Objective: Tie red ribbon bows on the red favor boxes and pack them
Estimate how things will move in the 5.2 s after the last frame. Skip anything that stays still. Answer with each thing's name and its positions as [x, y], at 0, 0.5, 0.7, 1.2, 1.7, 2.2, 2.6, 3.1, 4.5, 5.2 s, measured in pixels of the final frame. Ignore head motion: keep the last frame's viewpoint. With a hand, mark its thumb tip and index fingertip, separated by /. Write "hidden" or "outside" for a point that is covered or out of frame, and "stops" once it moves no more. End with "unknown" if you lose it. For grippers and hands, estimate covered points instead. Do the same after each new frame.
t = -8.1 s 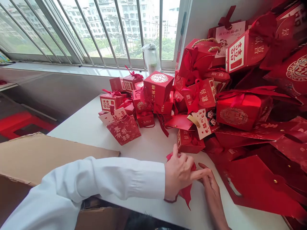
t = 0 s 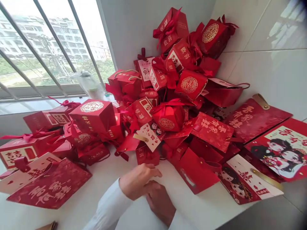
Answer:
red favor box with gold characters and ribbon: [147, 155] [149, 159] [149, 158] [141, 186] [138, 186] [137, 186] [134, 188] [132, 190] [137, 189] [139, 187]
left hand: [161, 184]/[163, 179] [132, 174]/[131, 174] [129, 175]/[132, 167] [128, 178]/[133, 166] [120, 187]/[121, 186] [123, 170]/[127, 169] [121, 169]/[123, 167] [121, 188]/[120, 183] [113, 200]/[125, 202] [108, 208]/[118, 206]
right hand: [148, 185]/[146, 187] [140, 170]/[163, 152] [138, 166]/[162, 150] [145, 204]/[159, 170] [143, 204]/[155, 165] [146, 183]/[149, 182] [145, 183]/[148, 174] [131, 186]/[127, 189] [154, 192]/[146, 195] [149, 197]/[142, 201]

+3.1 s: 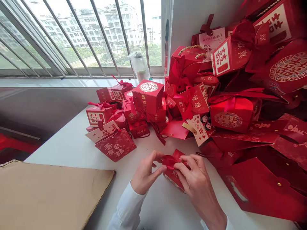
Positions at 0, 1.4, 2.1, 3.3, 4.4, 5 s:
red favor box with gold characters and ribbon: [176, 170] [182, 171] stops
left hand: [167, 164]/[165, 159] [161, 171]/[171, 178] [156, 176]/[165, 178] [171, 158]/[167, 148] [174, 150]/[171, 146] [172, 151]/[170, 148]
right hand: [178, 167]/[173, 168] [201, 181]/[193, 180] [195, 184]/[188, 184] [198, 186]/[194, 187] [201, 167]/[198, 171] [200, 171]/[198, 166]

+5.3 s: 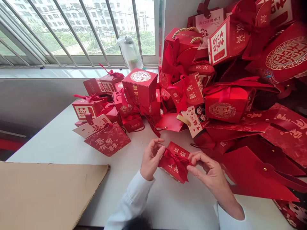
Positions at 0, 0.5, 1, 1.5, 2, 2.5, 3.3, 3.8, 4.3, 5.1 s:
left hand: [166, 145]/[164, 142] [165, 145]/[163, 142] [160, 160]/[157, 162] [164, 167]/[159, 178] [165, 168]/[161, 179] [163, 166]/[159, 175] [163, 149]/[168, 147] [165, 148]/[168, 149] stops
right hand: [188, 165]/[193, 167] [194, 157]/[193, 161] [192, 159]/[192, 161] [197, 166]/[198, 169] [187, 172]/[191, 182] [188, 174]/[194, 185] [188, 176]/[193, 187] [195, 161]/[195, 157] [191, 159]/[192, 160] [193, 160]/[193, 165]

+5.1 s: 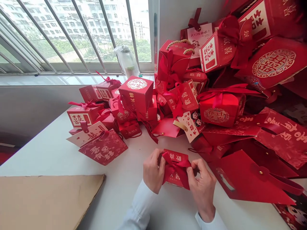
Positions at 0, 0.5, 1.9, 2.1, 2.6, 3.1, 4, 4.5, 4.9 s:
left hand: [161, 156]/[166, 156] [162, 155]/[163, 160] [164, 175]/[156, 178] [163, 174]/[158, 171] [176, 165]/[177, 164] [162, 161]/[157, 154] [168, 152]/[167, 157] [164, 158]/[162, 158] [165, 170]/[158, 174]
right hand: [192, 166]/[192, 171] [192, 166]/[192, 171] [187, 160]/[187, 159] [187, 159]/[188, 159] [186, 160]/[186, 158] [194, 170]/[195, 163] [182, 178]/[185, 188] [189, 171]/[194, 171] [182, 162]/[185, 164]

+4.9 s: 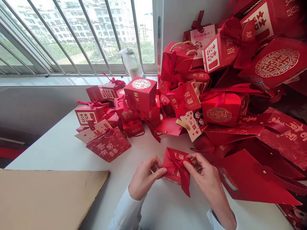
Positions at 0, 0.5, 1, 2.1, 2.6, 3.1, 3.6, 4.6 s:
left hand: [168, 168]/[161, 172] [166, 166]/[159, 169] [161, 160]/[158, 162] [184, 166]/[181, 164] [179, 169]/[179, 168] [183, 180]/[178, 176] [183, 181]/[178, 177] [174, 181]/[179, 187]

